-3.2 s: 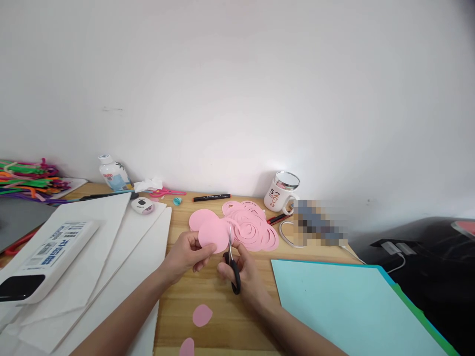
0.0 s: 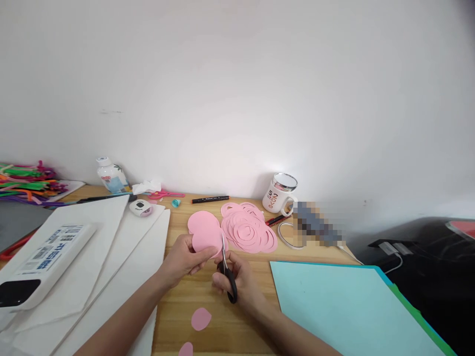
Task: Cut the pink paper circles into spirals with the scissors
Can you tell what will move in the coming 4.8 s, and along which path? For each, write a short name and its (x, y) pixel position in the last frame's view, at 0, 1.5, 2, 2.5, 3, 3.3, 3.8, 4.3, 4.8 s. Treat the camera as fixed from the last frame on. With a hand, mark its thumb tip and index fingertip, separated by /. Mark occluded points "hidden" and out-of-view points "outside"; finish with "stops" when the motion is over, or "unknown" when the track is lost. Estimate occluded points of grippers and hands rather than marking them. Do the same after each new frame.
left hand: (218, 249)/(203, 263) (218, 250)/(205, 262) (218, 252)/(206, 262) (217, 248)/(202, 257) (219, 255)/(204, 263) (218, 253)/(204, 262) (217, 250)/(207, 259) (217, 245)/(209, 254) (217, 249)/(211, 259)

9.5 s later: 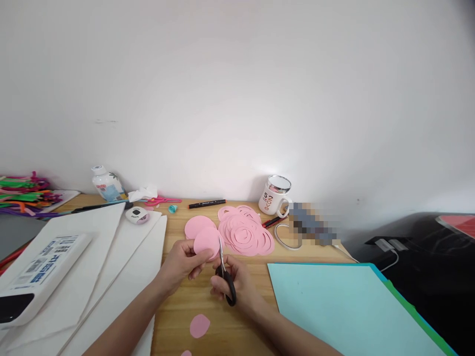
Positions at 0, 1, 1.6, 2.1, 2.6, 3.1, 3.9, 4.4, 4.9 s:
right hand: (210, 279)/(217, 271) (211, 280)/(217, 261) (213, 276)/(219, 262) (208, 282)/(216, 266) (207, 289)/(217, 265) (210, 284)/(217, 264) (208, 290)/(216, 263) (210, 284)/(217, 262) (212, 280)/(217, 262)

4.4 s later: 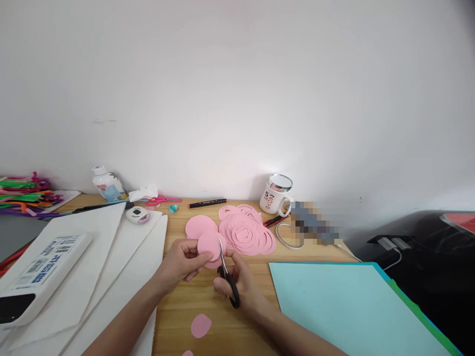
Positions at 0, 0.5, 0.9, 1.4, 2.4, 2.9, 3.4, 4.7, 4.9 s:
left hand: (213, 255)/(205, 264) (211, 249)/(200, 261) (218, 256)/(209, 272) (217, 256)/(207, 272) (218, 251)/(212, 271) (219, 256)/(203, 279) (213, 251)/(204, 269) (216, 253)/(213, 273) (217, 253)/(211, 271)

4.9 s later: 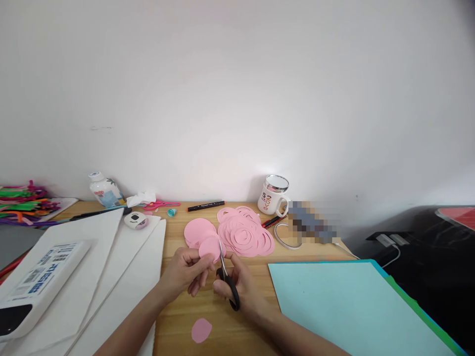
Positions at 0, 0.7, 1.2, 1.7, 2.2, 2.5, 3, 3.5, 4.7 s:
black-handled scissors: (226, 278) (227, 280) (225, 282) (226, 281) (226, 281) (226, 282) (228, 278) (227, 277) (260, 250)
pink paper circle: (210, 249) (210, 245) (211, 248) (213, 247) (213, 247) (213, 246) (215, 249) (215, 250) (251, 226)
left hand: (216, 256)/(210, 275) (208, 246)/(199, 271) (216, 256)/(213, 278) (216, 257)/(213, 279) (214, 255)/(210, 277) (211, 250)/(201, 275) (216, 257)/(205, 280) (214, 255)/(208, 275) outside
right hand: (211, 289)/(216, 262) (212, 285)/(218, 263) (210, 291)/(214, 267) (212, 289)/(216, 273) (209, 291)/(214, 272) (209, 291)/(214, 272) (215, 294)/(216, 269) (215, 289)/(216, 270) (248, 253)/(248, 249)

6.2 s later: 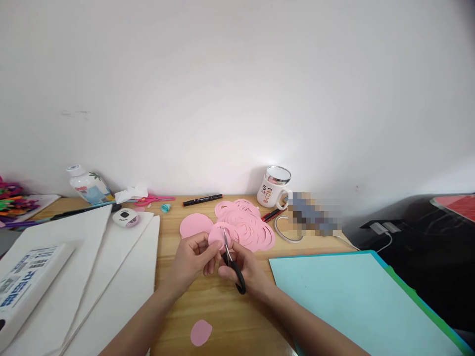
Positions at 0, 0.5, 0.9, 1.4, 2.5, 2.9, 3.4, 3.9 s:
black-handled scissors: (232, 264) (232, 264) (233, 264) (229, 270) (231, 270) (232, 271) (233, 271) (240, 251)
pink paper circle: (220, 237) (221, 237) (218, 235) (216, 237) (217, 238) (219, 241) (221, 244) (215, 266)
left hand: (223, 243)/(216, 257) (221, 242)/(216, 256) (219, 239)/(214, 250) (222, 243)/(215, 263) (214, 239)/(206, 259) (220, 246)/(210, 265) (221, 247)/(208, 266) (207, 257)/(205, 257)
right hand: (218, 278)/(224, 261) (220, 275)/(221, 260) (217, 274)/(224, 263) (216, 283)/(219, 268) (217, 281)/(222, 269) (220, 290)/(223, 264) (219, 282)/(223, 271) (228, 253)/(236, 243)

